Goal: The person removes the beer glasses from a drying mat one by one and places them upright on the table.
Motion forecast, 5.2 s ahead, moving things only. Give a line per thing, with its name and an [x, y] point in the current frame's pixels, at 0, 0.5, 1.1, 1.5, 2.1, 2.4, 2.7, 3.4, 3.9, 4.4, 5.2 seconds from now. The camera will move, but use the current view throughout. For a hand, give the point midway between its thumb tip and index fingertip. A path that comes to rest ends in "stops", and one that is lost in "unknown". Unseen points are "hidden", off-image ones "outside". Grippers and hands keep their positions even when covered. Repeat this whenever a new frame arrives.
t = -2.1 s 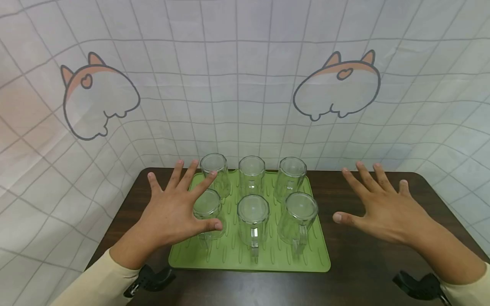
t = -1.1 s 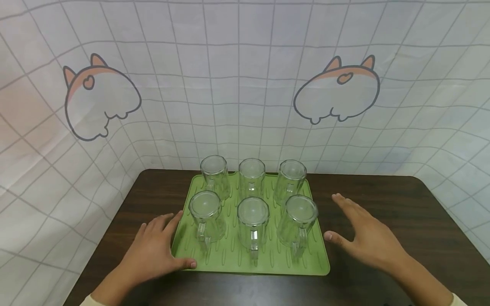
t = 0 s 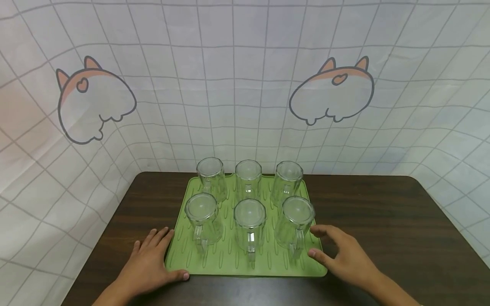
clear beer glass with handle: [295, 223] [295, 223] [295, 222] [298, 223] [307, 215] [311, 213] [311, 209] [313, 208] [314, 208] [313, 208] [310, 209]
left hand: [184, 246] [184, 246] [185, 246] [185, 246] [184, 247] [177, 236] [170, 215] [224, 209] [253, 207] [266, 203] [287, 198]
right hand: [306, 236] [297, 245] [293, 249] [297, 247] [311, 241] [315, 238] [317, 237] [318, 232] [319, 231] [318, 232] [314, 234]

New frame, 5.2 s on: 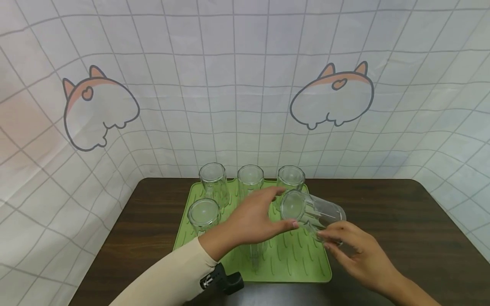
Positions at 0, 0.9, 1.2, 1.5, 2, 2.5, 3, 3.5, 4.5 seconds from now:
clear beer glass with handle: [312, 212] [309, 214] [309, 212] [312, 204] [312, 201] [314, 199] [313, 199] [314, 199] [330, 200]
left hand: [290, 202] [292, 204] [290, 204] [288, 202] [285, 202] [285, 205] [286, 209] [291, 212] [271, 209]
right hand: [317, 238] [318, 237] [324, 229] [331, 222] [330, 225] [334, 221] [329, 221] [324, 227] [333, 230]

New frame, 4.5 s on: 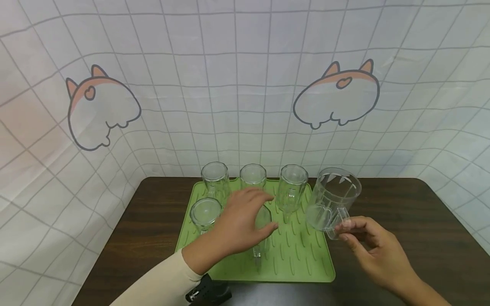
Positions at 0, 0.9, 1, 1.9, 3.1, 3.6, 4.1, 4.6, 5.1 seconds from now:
clear beer glass with handle: [333, 201] [359, 194] [361, 194] [379, 188] [393, 186] [397, 187] stops
left hand: [274, 210] [213, 216] [203, 215] [189, 248] [188, 253] stops
right hand: [337, 231] [365, 222] [368, 221] [385, 210] [399, 204] [400, 203] [404, 204] [411, 205] [402, 204]

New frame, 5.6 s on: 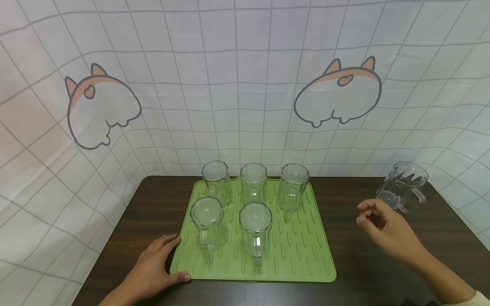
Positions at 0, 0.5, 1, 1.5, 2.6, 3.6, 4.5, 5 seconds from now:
clear beer glass with handle: [256, 229] [256, 229] [256, 229] [256, 229] [255, 230] [271, 228] [300, 223] [305, 220]
left hand: [189, 252] [188, 252] [189, 252] [189, 252] [189, 251] [189, 251] [188, 248] [175, 213]
right hand: [353, 212] [319, 225] [291, 238] [274, 248] [254, 255] [276, 253] [304, 249] [310, 246]

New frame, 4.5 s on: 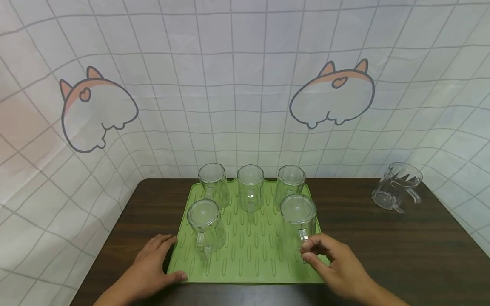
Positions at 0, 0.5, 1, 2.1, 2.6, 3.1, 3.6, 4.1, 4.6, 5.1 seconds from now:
left hand: [185, 251] [171, 215] [213, 219] [273, 221] [275, 214] [274, 217] [272, 219] [271, 222] [273, 227] [276, 234]
right hand: [301, 249] [307, 247] [304, 246] [300, 248] [296, 250] [299, 247] [311, 235] [315, 231] [313, 237] [308, 243]

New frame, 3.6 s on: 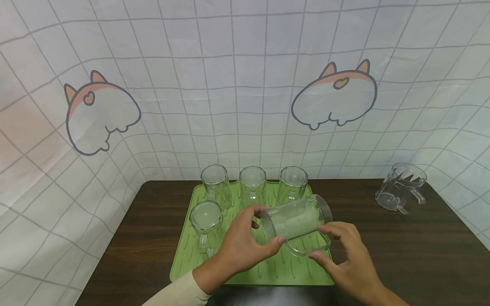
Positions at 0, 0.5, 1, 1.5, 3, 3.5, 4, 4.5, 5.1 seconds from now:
clear beer glass with handle: [296, 220] [297, 217] [299, 218] [299, 224] [295, 225] [312, 218] [328, 208] [335, 203] [347, 197]
left hand: [274, 221] [273, 224] [275, 228] [279, 235] [281, 233] [274, 232] [257, 235] [233, 236] [196, 237]
right hand: [313, 237] [318, 233] [316, 238] [311, 244] [300, 255] [317, 244] [333, 234] [342, 228] [352, 222]

